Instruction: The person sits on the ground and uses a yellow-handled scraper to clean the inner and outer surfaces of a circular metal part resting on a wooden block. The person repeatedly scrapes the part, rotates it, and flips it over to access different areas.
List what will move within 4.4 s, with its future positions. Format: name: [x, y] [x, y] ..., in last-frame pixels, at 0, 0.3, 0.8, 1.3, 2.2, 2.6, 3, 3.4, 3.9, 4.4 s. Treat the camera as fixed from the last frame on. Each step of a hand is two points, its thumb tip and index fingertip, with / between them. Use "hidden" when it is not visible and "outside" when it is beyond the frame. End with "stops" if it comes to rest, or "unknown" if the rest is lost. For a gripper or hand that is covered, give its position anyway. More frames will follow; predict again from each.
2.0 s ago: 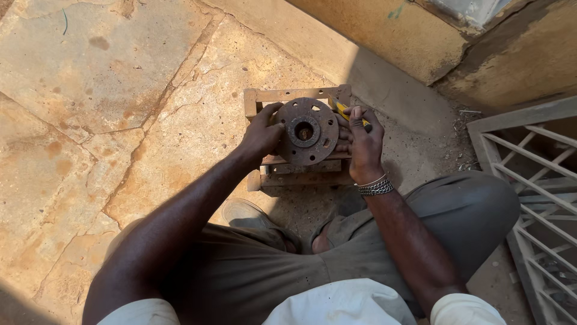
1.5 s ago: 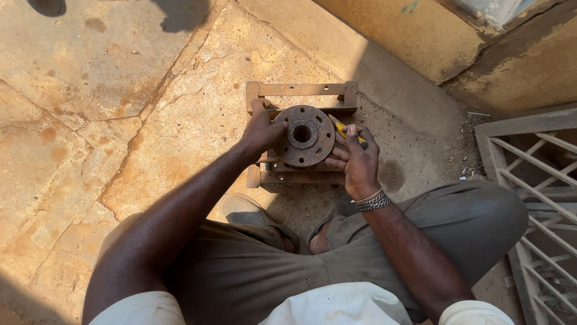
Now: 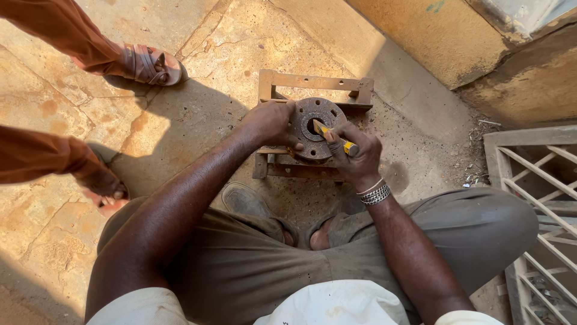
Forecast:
yellow metal chisel scraper: [334, 138] [351, 140] [335, 131] [370, 127] [343, 120] [337, 120] [340, 121] [347, 124] [369, 131] [334, 127]
left hand: [301, 150]/[289, 119] [299, 153]/[286, 120] [296, 152]/[286, 106] [300, 151]/[289, 111] [301, 152]/[292, 105] [299, 154]/[289, 103] [300, 153]/[290, 102] [300, 154]/[289, 102] [301, 156]/[291, 107] [299, 155]/[288, 107]
right hand: [334, 138]/[338, 140] [358, 142]/[352, 137] [339, 123]/[342, 137] [372, 115]/[361, 122] [347, 113]/[352, 119] [340, 109]/[344, 123] [343, 107]/[345, 118] [347, 109]/[347, 120] [356, 118]/[351, 121] [344, 118]/[343, 126]

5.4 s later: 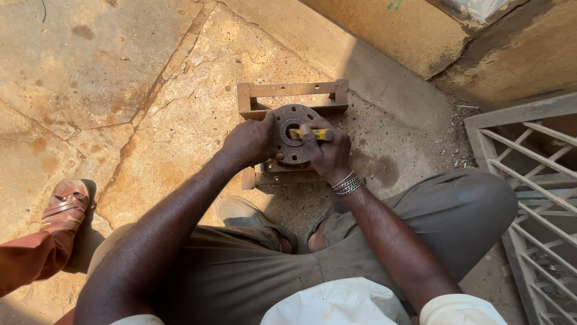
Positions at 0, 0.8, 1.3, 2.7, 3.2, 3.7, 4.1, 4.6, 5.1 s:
yellow metal chisel scraper: [311, 135] [307, 132] [327, 134] [308, 136] [308, 131] [312, 156] [300, 154] [306, 144] [314, 135]
right hand: [316, 124]/[314, 127] [304, 127]/[306, 127] [312, 125]/[309, 126] [310, 127]/[309, 128] [305, 130]/[306, 128] [291, 155]/[299, 145] [283, 159]/[291, 149] [291, 148]/[300, 136] [304, 141]/[307, 125]

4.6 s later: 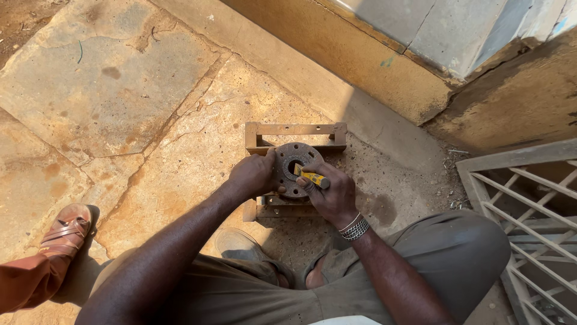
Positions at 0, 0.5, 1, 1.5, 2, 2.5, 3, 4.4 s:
yellow metal chisel scraper: [311, 177] [319, 169] [325, 147] [327, 149] [347, 160] [343, 176] [337, 181] [351, 169]
left hand: [285, 194]/[269, 150] [284, 188]/[271, 148] [281, 179]/[266, 162] [275, 156]/[275, 164] [284, 146]/[275, 152] [292, 134]/[291, 142] [301, 137]/[290, 144] [295, 168]/[276, 164]
right hand: [297, 179]/[306, 168] [309, 173]/[312, 159] [315, 150]/[314, 138] [322, 147]/[319, 140] [345, 157]/[340, 148] [342, 181]/[339, 170] [335, 186]/[332, 176] [357, 186]/[351, 165]

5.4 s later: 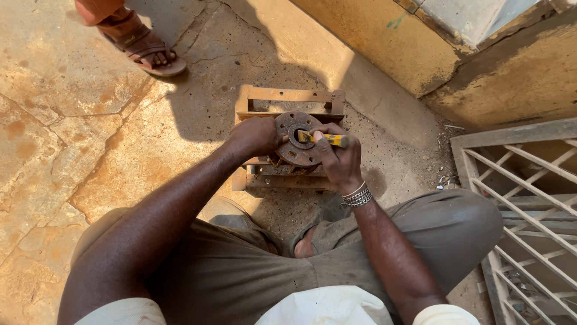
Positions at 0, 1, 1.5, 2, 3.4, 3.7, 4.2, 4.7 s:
yellow metal chisel scraper: [323, 139] [322, 138] [322, 133] [339, 129] [323, 133] [349, 130] [320, 133] [323, 128]
left hand: [288, 139]/[268, 141] [289, 139]/[268, 135] [289, 136]/[269, 133] [289, 134]/[270, 131] stops
right hand: [322, 137]/[318, 137] [328, 131]/[320, 130] [319, 125]/[314, 130] [334, 121]/[325, 123] [314, 136]/[319, 130] [330, 129]/[336, 125] [316, 131]/[321, 125] [316, 128]/[319, 122]

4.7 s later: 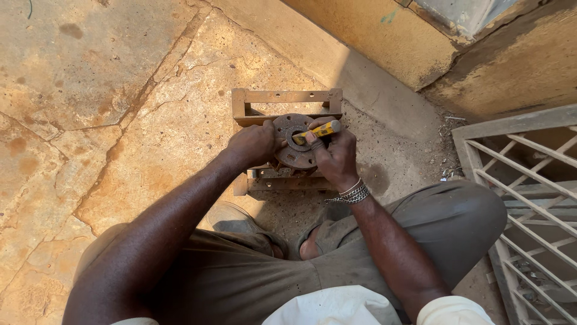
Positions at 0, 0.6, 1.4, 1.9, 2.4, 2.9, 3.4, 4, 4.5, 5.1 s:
yellow metal chisel scraper: [317, 132] [313, 141] [305, 140] [344, 130] [333, 138] [323, 134] [345, 134] [312, 139] [325, 147] [312, 138]
right hand: [310, 132]/[313, 126] [307, 139]/[310, 135] [295, 147]/[302, 133] [350, 128]/[354, 119] [330, 134]/[336, 130] [329, 130]/[334, 129] [339, 128]/[342, 128] [314, 138]/[322, 134] [313, 144]/[324, 139] [309, 140]/[318, 137]

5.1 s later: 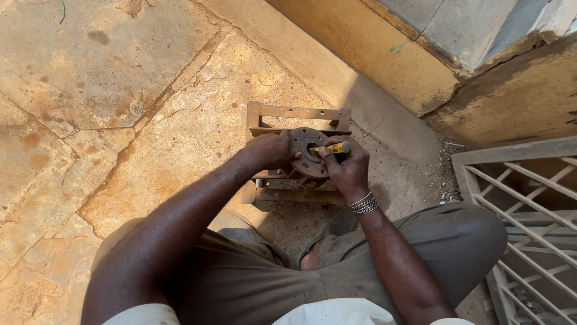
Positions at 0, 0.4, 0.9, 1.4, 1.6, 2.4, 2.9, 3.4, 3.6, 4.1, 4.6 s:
rusty round flanged metal part: [312, 153] [313, 151] [314, 151] [314, 154] [308, 155] [300, 154] [306, 162] [303, 152] [301, 152] [301, 150] [299, 147]
yellow metal chisel scraper: [330, 149] [332, 144] [356, 136] [347, 138] [345, 135] [339, 149] [355, 150] [341, 152] [330, 145] [340, 143] [335, 141]
left hand: [303, 155]/[284, 142] [304, 153]/[285, 140] [301, 153]/[284, 142] [302, 154]/[288, 137] [300, 140]/[287, 134] [299, 143]/[281, 135] [288, 192]/[282, 167] [284, 206]/[285, 167] stops
right hand: [327, 151]/[335, 148] [328, 147]/[336, 143] [356, 129]/[357, 130] [336, 136]/[333, 142] [337, 134]/[334, 139] [330, 151]/[328, 153] [349, 147]/[357, 139] [330, 159]/[342, 147] [328, 145]/[337, 138] [332, 141]/[342, 135] [325, 140]/[334, 135]

